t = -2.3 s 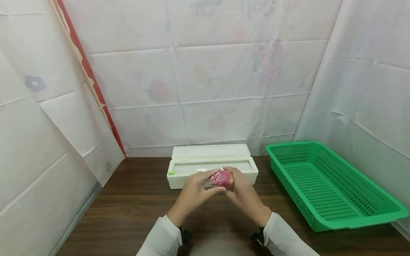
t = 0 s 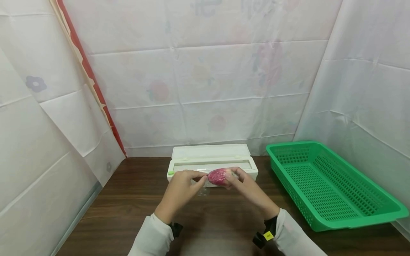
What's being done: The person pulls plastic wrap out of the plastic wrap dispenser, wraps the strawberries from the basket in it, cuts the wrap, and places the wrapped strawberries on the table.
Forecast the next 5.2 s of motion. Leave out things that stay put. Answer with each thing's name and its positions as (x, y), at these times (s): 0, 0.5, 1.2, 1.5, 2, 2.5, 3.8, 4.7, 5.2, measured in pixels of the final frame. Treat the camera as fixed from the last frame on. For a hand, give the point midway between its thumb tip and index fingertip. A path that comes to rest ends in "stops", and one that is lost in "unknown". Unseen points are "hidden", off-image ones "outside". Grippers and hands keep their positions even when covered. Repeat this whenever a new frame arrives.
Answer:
left hand: (201, 179) (204, 178) (218, 186) (220, 187) (216, 186) (214, 187) (214, 185) stops
right hand: (220, 175) (218, 175) (216, 180) (215, 181) (214, 184) (216, 186) (215, 183) stops

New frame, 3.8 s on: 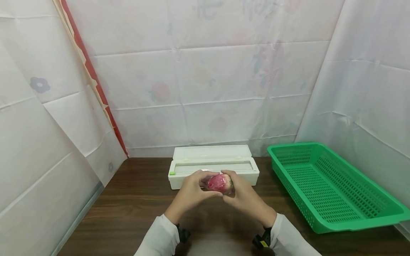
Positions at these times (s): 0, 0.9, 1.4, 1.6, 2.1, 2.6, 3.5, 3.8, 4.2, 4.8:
plastic-wrapped red strawberry: (220, 183) (221, 182) (222, 184) (222, 184) (225, 185) (224, 187) (223, 186) (224, 186) (223, 186) (222, 197)
left hand: (215, 186) (211, 185) (212, 186) (213, 186) (214, 187) (214, 191) (214, 188) (213, 187) (209, 188) (208, 199)
right hand: (216, 184) (221, 182) (219, 183) (220, 183) (219, 186) (216, 190) (217, 189) (218, 187) (219, 187) (219, 199)

